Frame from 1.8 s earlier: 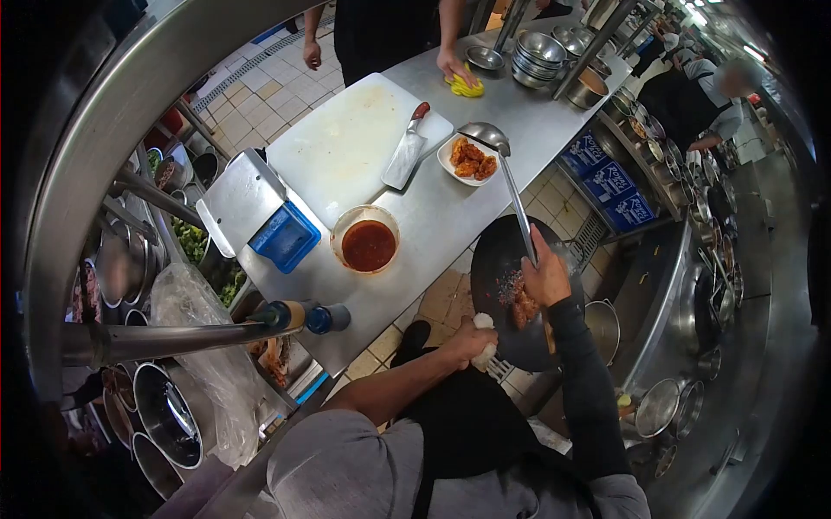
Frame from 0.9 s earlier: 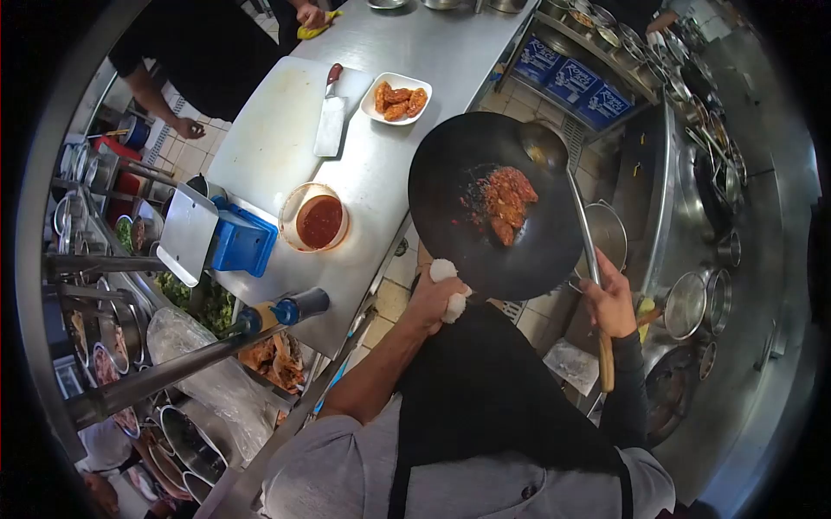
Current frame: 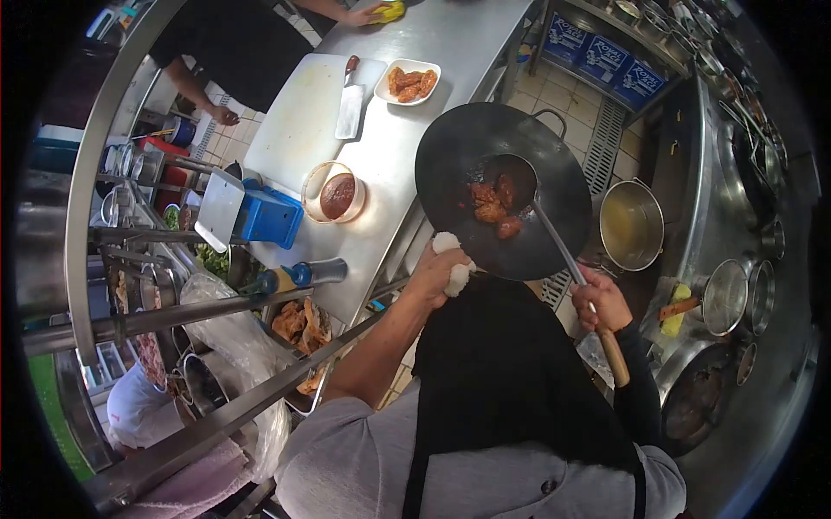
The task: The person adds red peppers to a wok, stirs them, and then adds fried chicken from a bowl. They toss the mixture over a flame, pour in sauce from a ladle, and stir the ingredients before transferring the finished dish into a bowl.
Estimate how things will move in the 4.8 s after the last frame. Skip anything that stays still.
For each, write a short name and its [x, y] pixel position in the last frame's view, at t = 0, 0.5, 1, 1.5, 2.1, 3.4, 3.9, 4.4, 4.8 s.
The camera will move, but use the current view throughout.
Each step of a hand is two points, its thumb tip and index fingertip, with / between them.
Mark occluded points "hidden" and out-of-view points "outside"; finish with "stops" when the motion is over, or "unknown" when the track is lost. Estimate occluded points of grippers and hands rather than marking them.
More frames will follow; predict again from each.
black wok: [503, 191] [486, 185] [472, 189] [460, 187] [471, 186] [502, 189] stops
long metal ladle with wooden handle: [560, 244] [517, 229] [508, 157] [440, 114] [446, 105] [559, 239] [527, 224] [538, 230] [575, 231]
white cloth: [453, 262] [437, 264] [430, 272] [430, 266] [439, 264] [461, 262] [466, 266] [456, 269] [455, 266]
left hand: [467, 259]/[461, 246] [450, 259]/[445, 246] [441, 264]/[442, 259] [442, 264]/[440, 252] [449, 260]/[448, 248] [472, 256]/[464, 244] [477, 259]/[465, 245] [468, 268]/[463, 254] [467, 265]/[459, 252]
right hand: [578, 292]/[570, 266] [545, 266]/[530, 250] [541, 200]/[522, 179] [448, 143]/[443, 124] [460, 134]/[457, 103] [564, 281]/[565, 256] [542, 256]/[540, 247] [562, 267]/[553, 251] [576, 272]/[577, 244]

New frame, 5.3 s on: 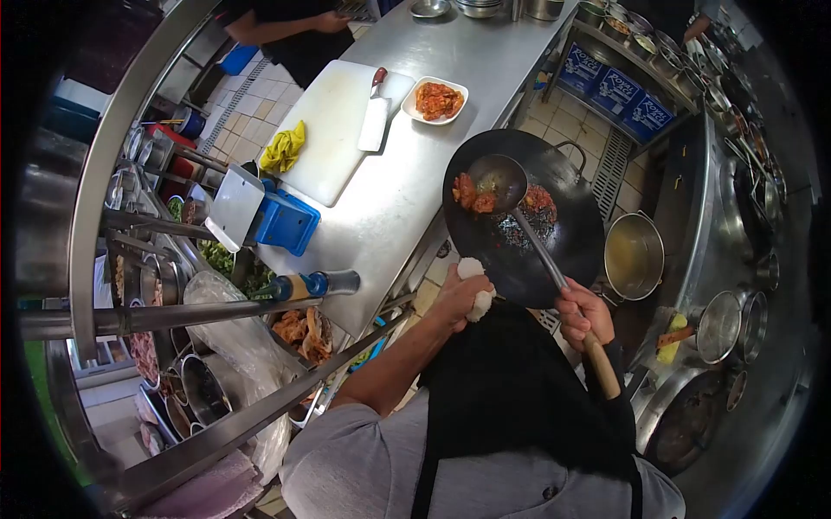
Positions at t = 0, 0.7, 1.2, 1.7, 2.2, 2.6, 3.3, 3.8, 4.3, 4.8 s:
black wok: [523, 218] [508, 209] [503, 204] [503, 206] [505, 210] [503, 210] [503, 210] [503, 209] [516, 200] [541, 217]
long metal ladle with wooden handle: [544, 254] [528, 171] [451, 135] [464, 136] [465, 129] [464, 127] [473, 123] [477, 125] [595, 230] [560, 255]
white cloth: [475, 287] [464, 284] [462, 279] [462, 277] [465, 279] [465, 279] [465, 277] [462, 277] [466, 275] [497, 277]
left hand: [489, 283]/[478, 271] [477, 275]/[479, 272] [473, 275]/[472, 267] [474, 272]/[469, 264] [477, 275]/[475, 267] [476, 275]/[477, 267] [476, 272]/[475, 261] [474, 272]/[472, 266] [479, 271]/[473, 261] [509, 272]/[498, 263]
right hand: [565, 291]/[560, 280] [544, 204]/[534, 185] [454, 158]/[453, 144] [461, 162]/[466, 139] [470, 160]/[473, 131] [489, 160]/[480, 122] [519, 168]/[496, 127] [507, 179]/[499, 133] [596, 261]/[595, 243] [569, 276]/[563, 269]

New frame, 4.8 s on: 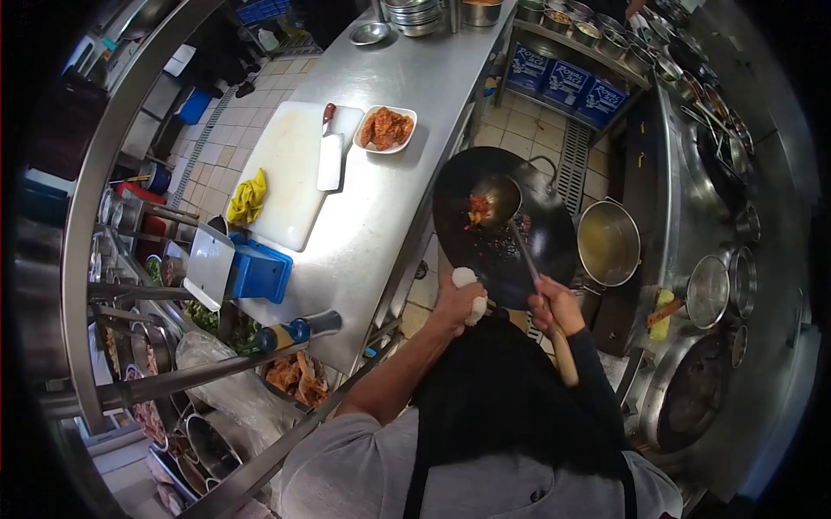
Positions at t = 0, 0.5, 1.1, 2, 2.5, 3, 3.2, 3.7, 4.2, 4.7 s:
black wok: [505, 228] [514, 235] [515, 233] [514, 232] [512, 239] [517, 229] [513, 239] [507, 231] [496, 233] [463, 226]
long metal ladle with wooden handle: [530, 262] [537, 267] [538, 279] [565, 265] [560, 292] [556, 280] [534, 290] [588, 292] [525, 286] [454, 170]
white cloth: [471, 295] [464, 302] [478, 294] [471, 299] [460, 301] [473, 290] [471, 291] [455, 300] [457, 289] [429, 306]
left hand: [481, 288]/[470, 281] [476, 298]/[468, 287] [490, 290]/[474, 277] [483, 298]/[469, 284] [474, 299]/[463, 286] [487, 287]/[470, 274] [484, 287]/[467, 276] [469, 295]/[455, 282] [467, 284]/[451, 275] [443, 302]/[434, 290]
right hand: [541, 281]/[535, 275] [565, 289]/[547, 284] [554, 302]/[545, 295] [569, 287]/[564, 281] [585, 322]/[570, 315] [565, 306]/[559, 302] [564, 321]/[551, 315] [596, 315]/[586, 308] [566, 322]/[545, 312] [479, 203]/[468, 185]

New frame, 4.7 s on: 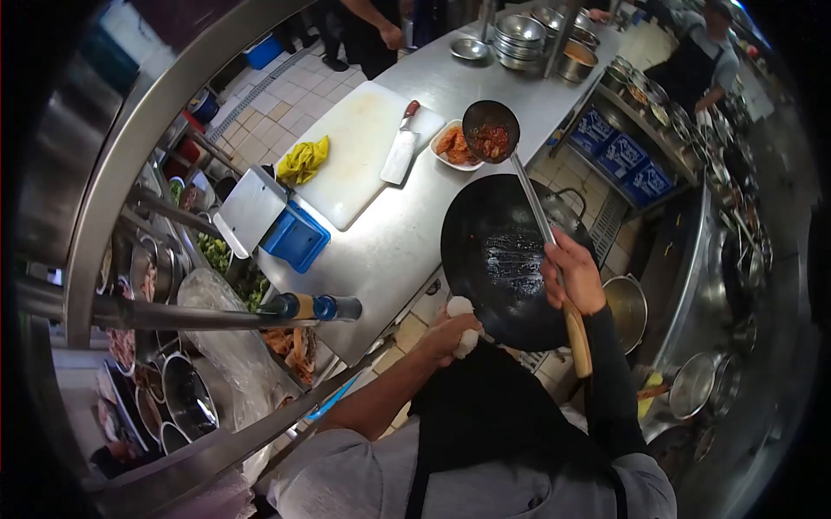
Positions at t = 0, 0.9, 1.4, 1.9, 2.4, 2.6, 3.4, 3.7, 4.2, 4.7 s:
black wok: [517, 262] [511, 255] [505, 247] [513, 246] [512, 246] [511, 247] [543, 270] [621, 335] [678, 447] [661, 481]
long metal ladle with wooden handle: [538, 211] [498, 182] [496, 188] [494, 193] [495, 196] [496, 196] [567, 211] [709, 358] outside outside
white cloth: [462, 324] [464, 321] [462, 319] [464, 323] [461, 321] [460, 321] [475, 342] [538, 377] [643, 444] [639, 464]
left hand: [478, 325]/[469, 311] [474, 318]/[470, 307] [472, 318]/[458, 305] [474, 335]/[470, 324] [473, 324]/[460, 303] [472, 320]/[461, 302] [491, 342]/[478, 325] [555, 385]/[545, 362] [648, 453]/[644, 437] [643, 471]/[639, 470]
right hand: [552, 248]/[543, 229] [500, 213]/[506, 192] [504, 230]/[511, 202] [504, 236]/[510, 203] [508, 239]/[513, 205] [509, 242]/[514, 209] [572, 248]/[568, 231] [680, 409]/[691, 384] outside outside

